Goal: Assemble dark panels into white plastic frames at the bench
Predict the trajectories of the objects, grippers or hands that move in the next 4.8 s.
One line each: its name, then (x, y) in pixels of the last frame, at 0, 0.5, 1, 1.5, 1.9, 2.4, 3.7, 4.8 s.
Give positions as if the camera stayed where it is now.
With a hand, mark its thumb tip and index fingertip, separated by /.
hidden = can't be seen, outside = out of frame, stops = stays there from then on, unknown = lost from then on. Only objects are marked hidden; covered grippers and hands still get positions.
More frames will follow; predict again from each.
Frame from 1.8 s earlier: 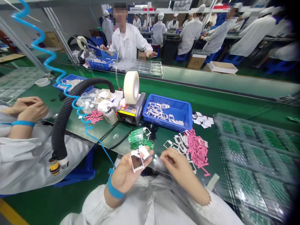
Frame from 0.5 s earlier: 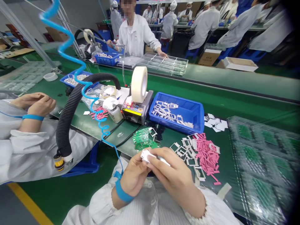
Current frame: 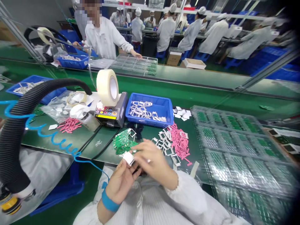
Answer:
white plastic frame with dark panel: (128, 159) (129, 159) (121, 160) (120, 166) (114, 161) (114, 161) (49, 188) (111, 159)
white backing plate: (128, 157) (129, 157) (120, 159) (120, 164) (114, 161) (114, 161) hidden hidden
pink connector strip: hidden hidden (178, 131) (126, 168) (124, 166) (121, 164) hidden hidden
left hand: (125, 157)/(129, 154) (125, 156)/(131, 152) (115, 157)/(123, 152) (114, 164)/(125, 154) (110, 161)/(118, 151) (112, 166)/(113, 150) (49, 190)/(47, 180) (110, 158)/(113, 149)
right hand: (138, 152)/(136, 154) (174, 134)/(175, 138) (178, 132)/(179, 133) (134, 165)/(130, 168) (121, 165)/(116, 167) (119, 165)/(117, 159) (99, 140)/(104, 144) (115, 151)/(116, 157)

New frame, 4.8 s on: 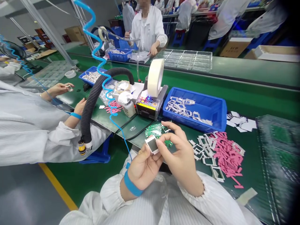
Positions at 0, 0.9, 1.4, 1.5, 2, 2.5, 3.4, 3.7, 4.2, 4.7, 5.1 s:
white plastic frame with dark panel: (152, 145) (150, 145) (148, 142) (145, 142) (134, 142) (149, 161) hidden hidden hidden hidden hidden
green circuit board: hidden hidden hidden hidden (159, 143) (159, 143) (157, 148) (159, 152) (164, 141) (247, 79) (231, 89)
left hand: (151, 144)/(153, 137) (147, 143)/(150, 136) (146, 141)/(149, 138) (144, 140)/(147, 138) (132, 141)/(135, 138) (147, 157)/(153, 152) (148, 150)/(150, 142) (154, 160)/(152, 146) (158, 149)/(155, 137) (151, 139)/(149, 135) (148, 141)/(145, 139)
right hand: (159, 140)/(159, 145) (156, 138)/(156, 144) (152, 139)/(152, 133) (143, 150)/(141, 135) (152, 115)/(152, 106) (154, 168)/(151, 165) (158, 148)/(159, 145) (156, 151)/(156, 152) (159, 153)/(153, 142) (233, 92)/(234, 91) (217, 95)/(218, 92)

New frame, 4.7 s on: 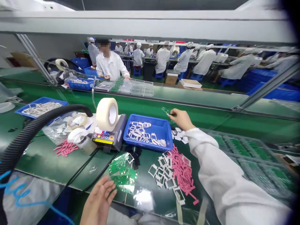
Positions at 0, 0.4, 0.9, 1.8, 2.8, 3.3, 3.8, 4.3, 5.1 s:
green circuit board: (166, 112) (163, 117) (168, 134) stops
white plastic frame: hidden hidden hidden (97, 206) outside outside outside outside outside
dark display panel: hidden hidden hidden hidden outside outside outside outside (119, 212)
left hand: (105, 184)/(106, 176) (104, 186)/(104, 182) (117, 189)/(118, 185) (95, 204)/(102, 198) outside outside outside outside outside/(118, 224)
right hand: (168, 116)/(169, 115) (162, 117)/(162, 115) (151, 134)/(153, 131) (138, 154)/(139, 149) outside outside outside/(97, 222) (121, 211)/(118, 224) (132, 214)/outside

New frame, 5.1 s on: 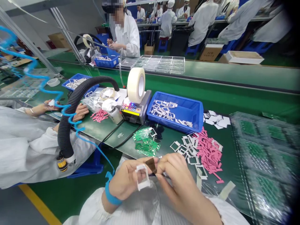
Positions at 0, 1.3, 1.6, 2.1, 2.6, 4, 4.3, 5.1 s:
white plastic frame: (142, 177) (127, 194) (138, 201) (146, 200) (131, 163) (137, 167) (136, 162) (145, 165)
dark display panel: (151, 165) (145, 167) (146, 172) (152, 174) (141, 155) (137, 167) (136, 162) (145, 165)
left hand: (138, 174)/(151, 172) (119, 192)/(140, 189) (133, 215)/(151, 193) (143, 214)/(158, 195) (124, 153)/(137, 158) (129, 165)/(144, 160) (130, 160)/(140, 152) (139, 160)/(146, 154)
right hand: (162, 169)/(161, 177) (148, 167)/(148, 166) (152, 163)/(150, 170) (156, 164)/(156, 171) (165, 158)/(163, 163) (142, 168)/(140, 160) (136, 177)/(136, 154) (218, 128)/(223, 126)

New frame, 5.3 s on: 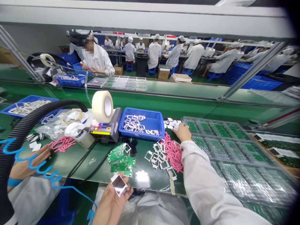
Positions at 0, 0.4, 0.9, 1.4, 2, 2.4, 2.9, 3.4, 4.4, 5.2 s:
white plastic frame: (119, 184) (120, 182) (120, 187) (98, 207) (110, 196) (117, 188) (108, 181) (108, 195) (117, 174) (122, 178)
dark display panel: (119, 184) (120, 182) (120, 187) (98, 207) (110, 197) (117, 189) (108, 182) (108, 195) hidden hidden
white backing plate: hidden (168, 123) (164, 138) (112, 182) (111, 175) (118, 171) (114, 170) (121, 181) (117, 173) (122, 177)
left hand: (111, 181)/(119, 173) (113, 179)/(120, 173) (112, 181)/(124, 176) (86, 204)/(109, 190) (104, 200)/(119, 185) (111, 191)/(123, 179) (102, 178)/(115, 173) (99, 188)/(116, 181) (116, 175)/(121, 170) (117, 174)/(125, 170)
right hand: (174, 127)/(178, 125) (169, 125)/(170, 122) (161, 134)/(157, 132) (123, 183)/(112, 194) (116, 173)/(111, 176) (121, 170)/(117, 172) (139, 170)/(139, 171) (124, 178)/(114, 177) (113, 183)/(113, 177) (168, 143)/(170, 143)

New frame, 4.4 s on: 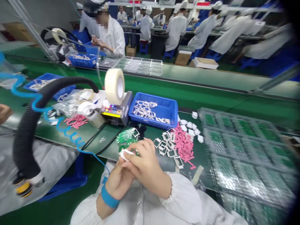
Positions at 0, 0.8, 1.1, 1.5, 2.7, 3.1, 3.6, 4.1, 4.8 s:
white plastic frame: (127, 155) (131, 160) (133, 161) (129, 164) (118, 164) (96, 158) (47, 182) (106, 158) (111, 160)
dark display panel: hidden hidden hidden hidden hidden (96, 159) (100, 158) (106, 158) (111, 159)
white backing plate: (127, 154) (131, 158) (133, 160) (128, 163) (117, 163) hidden hidden hidden hidden
pink connector strip: hidden (179, 135) (178, 129) (136, 165) (122, 164) hidden hidden hidden hidden
left hand: (126, 156)/(131, 153) (127, 155)/(134, 153) (126, 155)/(137, 153) (121, 161)/(133, 155) (115, 169)/(118, 155) (92, 162)/(94, 155) (42, 187)/(37, 178) (106, 158)/(110, 151) (110, 159)/(112, 150)
right hand: (124, 162)/(123, 157) (180, 134)/(182, 134) (178, 132)/(174, 131) (139, 162)/(135, 167) (119, 167)/(118, 162) (114, 131)/(116, 133) (117, 118)/(115, 121) (104, 171)/(105, 177) (115, 151)/(117, 157)

